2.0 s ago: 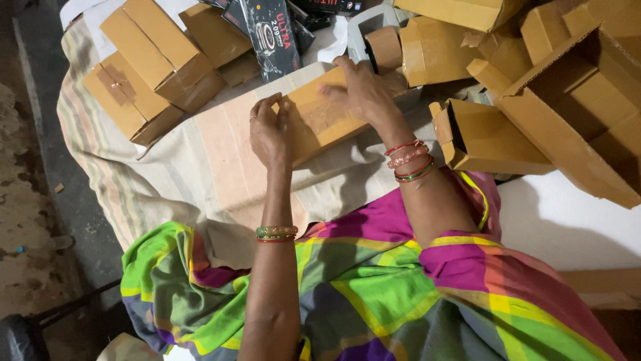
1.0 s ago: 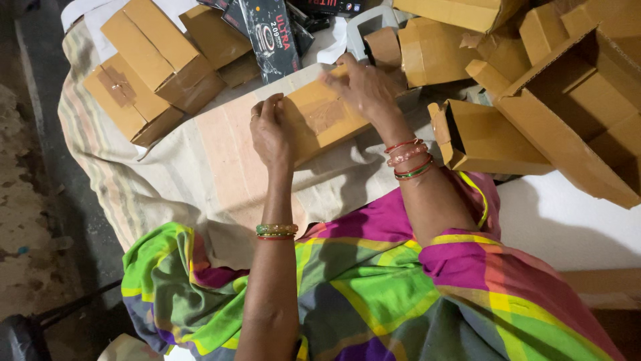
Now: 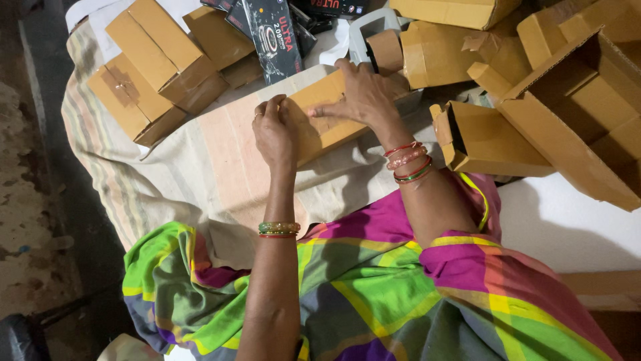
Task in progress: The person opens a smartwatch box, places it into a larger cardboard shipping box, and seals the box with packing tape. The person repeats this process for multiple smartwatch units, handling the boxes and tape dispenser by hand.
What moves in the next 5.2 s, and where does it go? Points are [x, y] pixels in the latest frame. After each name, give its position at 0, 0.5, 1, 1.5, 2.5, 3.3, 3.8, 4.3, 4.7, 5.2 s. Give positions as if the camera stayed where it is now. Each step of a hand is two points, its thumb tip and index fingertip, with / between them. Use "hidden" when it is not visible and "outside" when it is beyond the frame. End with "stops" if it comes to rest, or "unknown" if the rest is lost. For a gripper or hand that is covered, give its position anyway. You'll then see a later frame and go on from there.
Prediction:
taped brown cardboard shipping box: [320, 116] [318, 117] [317, 114] [297, 105] [294, 118] [302, 115] stops
left hand: [284, 104]/[282, 96] [310, 113]/[260, 102] [294, 120]/[265, 111] [290, 136]/[252, 109] [303, 153]/[274, 131] [293, 150]/[275, 138] [294, 150]/[276, 138] [297, 149]/[260, 135] [280, 133]/[246, 123] [284, 127]/[251, 129]
right hand: [312, 115]/[341, 65] [319, 90]/[346, 61] [327, 106]/[344, 63] [327, 105]/[325, 56] [289, 130]/[308, 67] [354, 83]/[353, 53] [335, 74]/[345, 30] [296, 124]/[307, 63] [334, 94]/[327, 59] [344, 83]/[358, 93]

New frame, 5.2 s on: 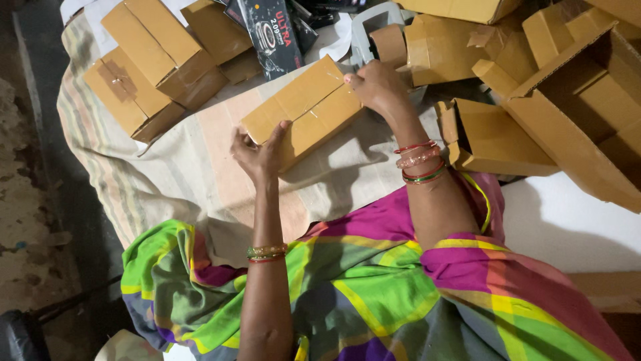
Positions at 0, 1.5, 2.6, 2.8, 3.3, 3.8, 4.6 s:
taped brown cardboard shipping box: [301, 110] [313, 106] [311, 105] [314, 104] [303, 108] [311, 109] [144, 111]
left hand: [283, 121]/[250, 123] [304, 150]/[294, 134] [313, 160]/[294, 136] [318, 159]/[293, 129] [302, 142]/[255, 125] [308, 143]/[267, 129] [173, 161]/[166, 152]
right hand: [345, 76]/[359, 86] [416, 16]/[413, 15] [462, 74]/[469, 73] [474, 51]/[471, 49] [317, 113]/[344, 55] [336, 71]/[343, 65] [366, 34]/[365, 20]

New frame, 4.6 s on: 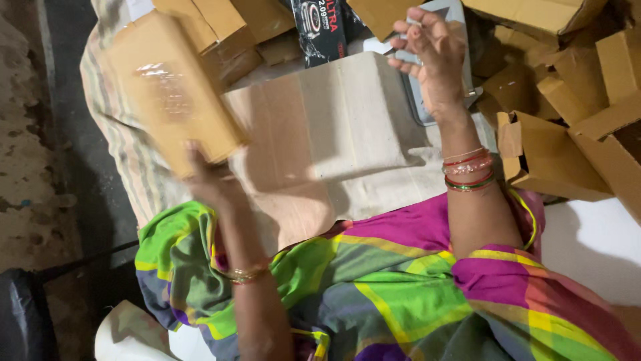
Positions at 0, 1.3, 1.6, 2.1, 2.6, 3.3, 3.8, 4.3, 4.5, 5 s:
taped brown cardboard shipping box: [172, 95] [136, 61] stops
black ULTRA smartwatch box (lid): [319, 22] [319, 22] [319, 22] [319, 22] [309, 1] [351, 76] [348, 89] [350, 101] [344, 94] [343, 94]
plain brown cardboard box: [384, 14] outside outside outside [558, 22] [613, 57] stops
left hand: [195, 149]/[187, 138] outside outside [429, 64]/[418, 22] [329, 30]/[286, 27] [331, 91]/[337, 81] [334, 107]/[328, 85] [332, 103]/[333, 87] stops
right hand: [417, 31]/[414, 14] [423, 28]/[426, 19] [438, 16]/[443, 1] [564, 5]/[565, 1] outside [351, 125]/[360, 60] [359, 127]/[358, 71] [355, 132]/[358, 91] [354, 126]/[356, 84] [354, 125]/[354, 83]

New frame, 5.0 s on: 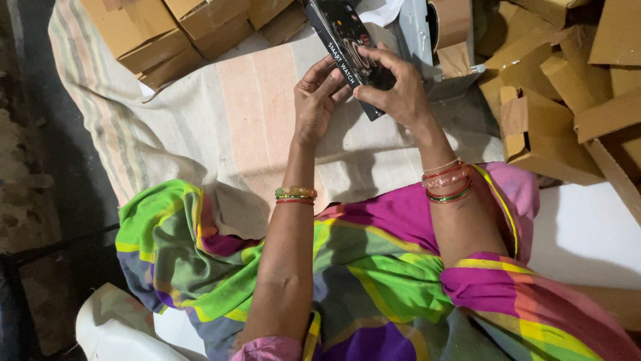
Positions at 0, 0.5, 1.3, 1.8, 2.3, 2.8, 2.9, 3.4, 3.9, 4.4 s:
black ULTRA smartwatch box (lid): [352, 57] [351, 55] [352, 56] [338, 59] [342, 59] [368, 47] [371, 46] [405, 40] [392, 44] [394, 40]
white box tray holding smartwatch: hidden hidden hidden [321, 69] [327, 66] [344, 74] [344, 72] [333, 83] stops
left hand: [336, 73]/[336, 57] [335, 74]/[334, 59] [338, 73]/[336, 57] [331, 77]/[332, 57] [327, 70]/[331, 52] [311, 70]/[324, 57] [313, 67]/[322, 58] [300, 80]/[308, 72] [292, 77]/[305, 70] [297, 75]/[310, 70]
right hand: [359, 94]/[361, 50] [358, 95]/[362, 50] [359, 95]/[362, 52] [352, 88]/[349, 51] [358, 91]/[355, 57] [381, 67]/[373, 41] [383, 64]/[373, 47] [410, 44]/[405, 21] [393, 60]/[395, 28] [395, 60]/[397, 30]

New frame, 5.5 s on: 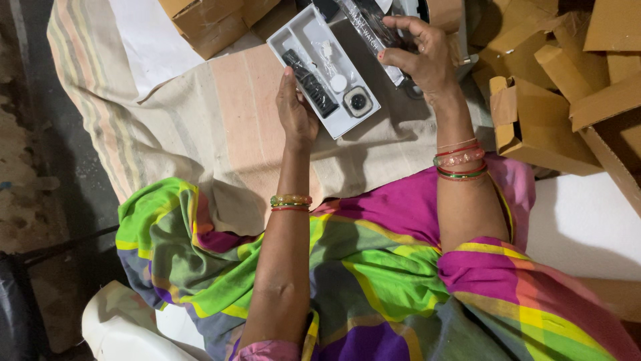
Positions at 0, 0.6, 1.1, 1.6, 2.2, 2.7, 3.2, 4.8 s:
black ULTRA smartwatch box (lid): [379, 30] [318, 62] [317, 62] [317, 64] [318, 68] [317, 68] [325, 61] [344, 65]
white box tray holding smartwatch: [324, 72] [305, 90] [306, 89] [307, 90] hidden hidden hidden hidden
left hand: [288, 71]/[303, 67] [286, 73]/[302, 65] [291, 74]/[300, 65] [291, 74]/[302, 66] [291, 77]/[300, 64] [312, 78]/[305, 61] [318, 78]/[313, 66] [334, 83]/[325, 63]
right hand: [382, 56]/[383, 24] [334, 104]/[333, 57] [332, 108]/[332, 56] [333, 110]/[328, 59] [341, 131]/[316, 70] [327, 114]/[336, 53] [344, 70]/[353, 35] unknown

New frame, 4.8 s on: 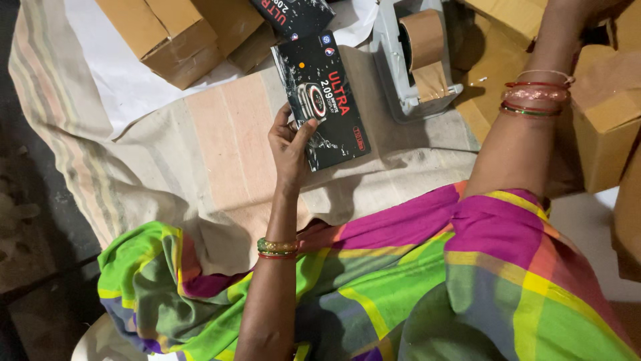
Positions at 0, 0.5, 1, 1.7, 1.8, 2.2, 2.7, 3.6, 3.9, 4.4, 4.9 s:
black ULTRA smartwatch box (lid): [322, 101] [322, 102] [279, 110] [370, 98] [398, 76] [401, 42] [348, 70] [343, 114] [354, 129] [345, 137] [349, 138]
open-flapped brown cardboard shipping box: hidden hidden hidden [319, 150] [329, 129] [339, 127] [331, 137] [337, 127] [341, 128] stops
left hand: [312, 121]/[303, 100] [314, 123]/[304, 101] [275, 142]/[266, 117] [321, 118]/[324, 97] [317, 122]/[321, 110] [324, 137]/[319, 116] [328, 158]/[310, 112] [333, 163]/[301, 135] [330, 165]/[300, 130] [330, 168]/[306, 132] [341, 162]/[318, 136]

